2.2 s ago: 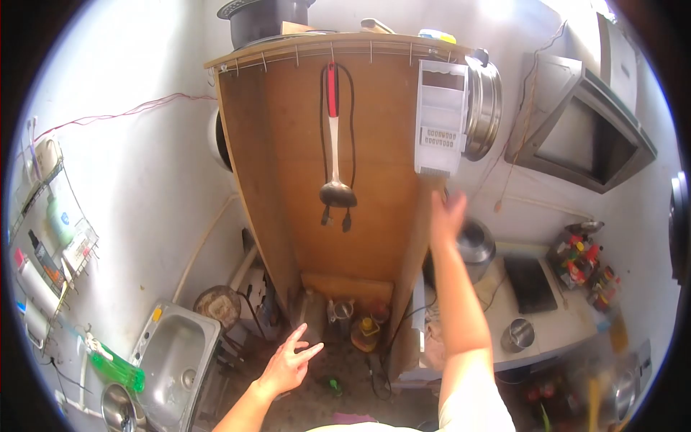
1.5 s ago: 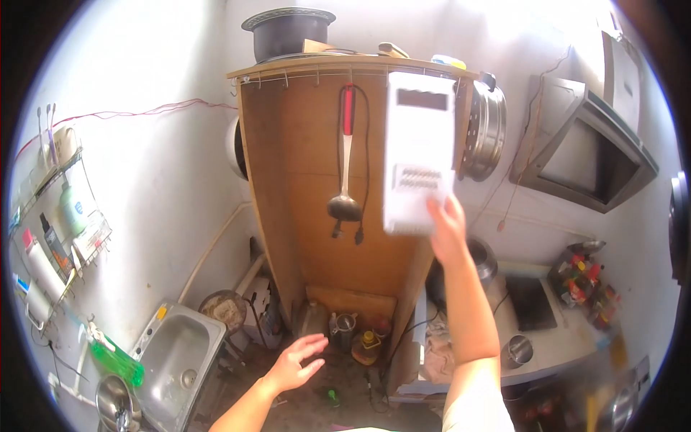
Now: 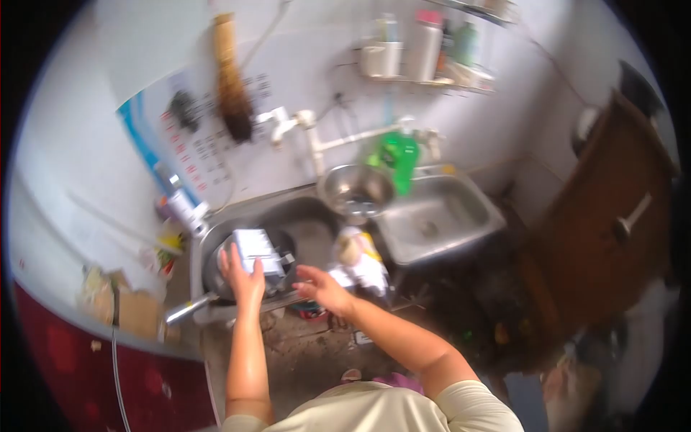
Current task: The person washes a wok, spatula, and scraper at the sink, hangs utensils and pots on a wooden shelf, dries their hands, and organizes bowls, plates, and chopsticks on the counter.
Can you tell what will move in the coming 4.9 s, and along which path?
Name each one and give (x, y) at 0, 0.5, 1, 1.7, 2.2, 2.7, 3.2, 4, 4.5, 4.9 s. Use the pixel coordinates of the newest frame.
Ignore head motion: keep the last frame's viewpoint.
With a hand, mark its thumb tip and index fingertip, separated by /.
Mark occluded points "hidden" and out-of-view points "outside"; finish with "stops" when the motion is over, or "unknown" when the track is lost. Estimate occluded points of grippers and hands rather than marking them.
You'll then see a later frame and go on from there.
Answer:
white plastic grater: (257, 253) (286, 253) (286, 253) (286, 253) (286, 253) (286, 253) (286, 253) hidden hidden hidden
perforated steel steamer tray: hidden hidden hidden hidden hidden hidden (585, 229) (294, 246) (231, 249) (232, 251)
left hand: (253, 260)/(235, 246) (573, 283)/(583, 267) unknown
right hand: (299, 284)/(298, 267) (574, 280)/(576, 273) unknown

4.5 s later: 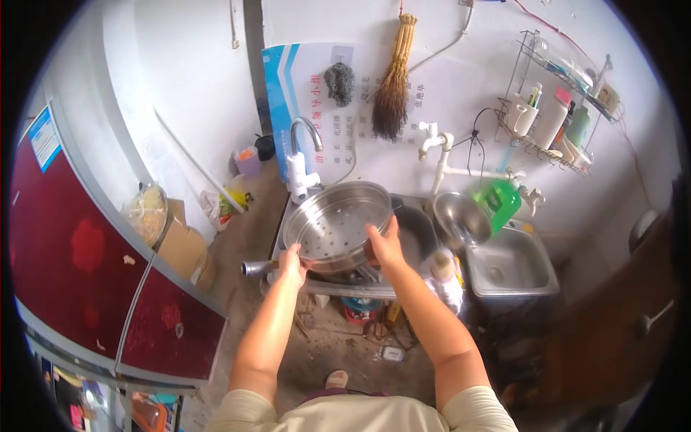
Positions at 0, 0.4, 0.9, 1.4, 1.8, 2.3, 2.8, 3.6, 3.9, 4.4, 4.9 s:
steel ladle with red handle: (656, 315) (656, 315) (656, 315) (656, 315) (656, 315) (656, 315) (656, 315) (665, 306) (665, 300) (664, 301) (664, 305)
left hand: (296, 242)/(302, 245) (298, 248)/(290, 248) (443, 337)/(452, 317) outside outside (584, 403)/(588, 400) (591, 388)/(594, 385) (651, 333)/(653, 328) (660, 316)/(660, 311) (657, 323)/(658, 318) unknown
right hand: (367, 228)/(393, 218) (359, 228)/(391, 227) (458, 341)/(471, 334) outside outside (572, 414)/(575, 412) (587, 395)/(590, 393) (647, 351)/(648, 350) unknown

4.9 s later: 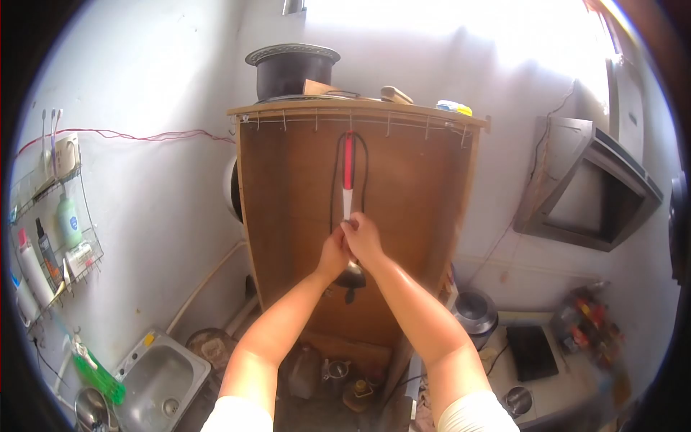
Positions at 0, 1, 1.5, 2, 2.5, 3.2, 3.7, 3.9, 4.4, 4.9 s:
steel ladle with red handle: (348, 205) (443, 208) (449, 211) (448, 219) stops
black power cord: (364, 194) (364, 194) (364, 194) (351, 200) (406, 215) (414, 230) (424, 238) stops
left hand: (352, 232)/(358, 227) (444, 246)/(443, 234) (398, 224)/(395, 218) (335, 213)/(339, 214) (397, 226)/(399, 227) (397, 282)/(398, 282) (392, 306)/(389, 287) (408, 341)/(414, 324) (437, 379)/(438, 371) (445, 384)/(444, 376)
right hand: (343, 221)/(348, 224) (449, 215)/(436, 232) (437, 220)/(447, 208) (352, 216)/(345, 211) (419, 217)/(413, 211) (401, 276)/(402, 271) (407, 312)/(411, 302) (416, 340)/(418, 333) (458, 388)/(461, 383) (463, 387)/(464, 387)

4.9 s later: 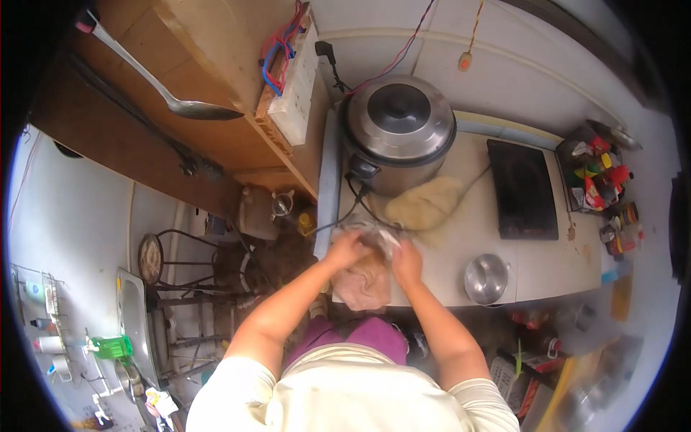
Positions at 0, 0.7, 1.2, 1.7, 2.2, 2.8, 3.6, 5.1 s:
crumpled clear plastic bag: (376, 238) (368, 258) (418, 251) (420, 254) (420, 254) (420, 254) hidden hidden
pink cloth: (362, 283) (362, 283) (361, 275) (358, 274) (295, 284) (176, 394) (142, 397) (135, 424)
steel bowl with scissors: (130, 380) (130, 380) (130, 380) (130, 380) (130, 380) (130, 380) (130, 380) (141, 431)
left hand: (361, 244)/(364, 229) (355, 252)/(366, 251) (357, 281)/(363, 260) (354, 271)/(356, 267) (286, 276)/(285, 262) (164, 388)/(169, 381) (155, 403)/(151, 400) outside
right hand: (394, 248)/(397, 247) (371, 268)/(372, 249) (413, 259)/(408, 239) (371, 268)/(368, 255) (298, 270)/(295, 264) (167, 387)/(168, 385) (146, 394)/(131, 380) outside

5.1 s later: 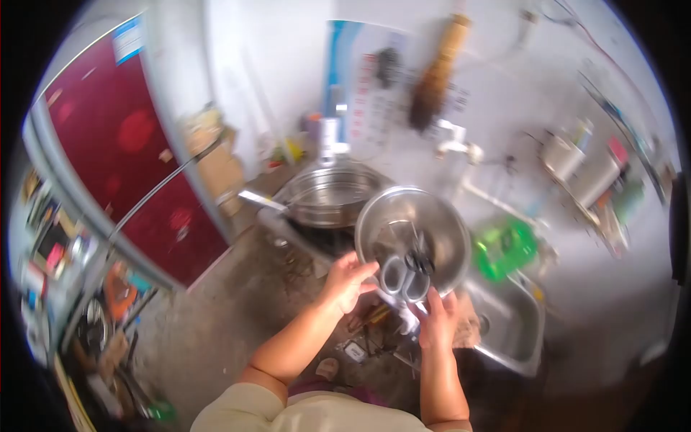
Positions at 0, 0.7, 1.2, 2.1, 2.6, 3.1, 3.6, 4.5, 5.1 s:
steel bowl with scissors: (412, 243) (100, 338) (65, 338) (49, 304) (46, 291) (45, 293) (45, 293) (46, 285) (46, 285)
clear round plastic cover: hidden (43, 329) (43, 329) (43, 329) (43, 329) (42, 329) (40, 326) (45, 346) (50, 337)
left hand: (377, 263)/(373, 260) (113, 368)/(109, 365) (71, 359)/(68, 357) (50, 320)/(51, 319) (43, 308)/(47, 311) (41, 328)/(46, 333) (41, 329)/(41, 330) unknown
right hand: (434, 287)/(433, 283) (106, 349)/(94, 328) (70, 355)/(70, 345) (47, 309)/(48, 305) (48, 287)/(47, 273) (42, 298)/(40, 287) (40, 286)/(37, 273) (39, 314)/(45, 320) (47, 318)/(47, 314)

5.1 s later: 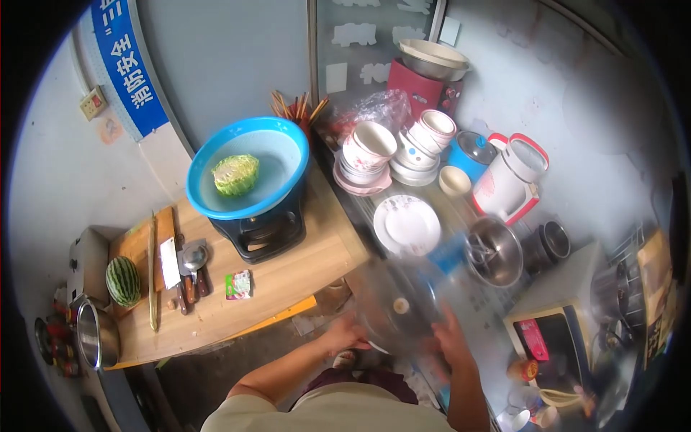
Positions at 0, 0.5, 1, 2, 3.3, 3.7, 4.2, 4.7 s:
clear round plastic cover: (397, 305) (398, 323) (355, 377) outside hidden hidden hidden hidden
left hand: (370, 331)/(371, 310) (370, 344)/(365, 310) (336, 417)/(310, 386) outside unknown
right hand: (438, 331)/(446, 306) (435, 348)/(443, 326) (390, 402)/(404, 362) outside unknown

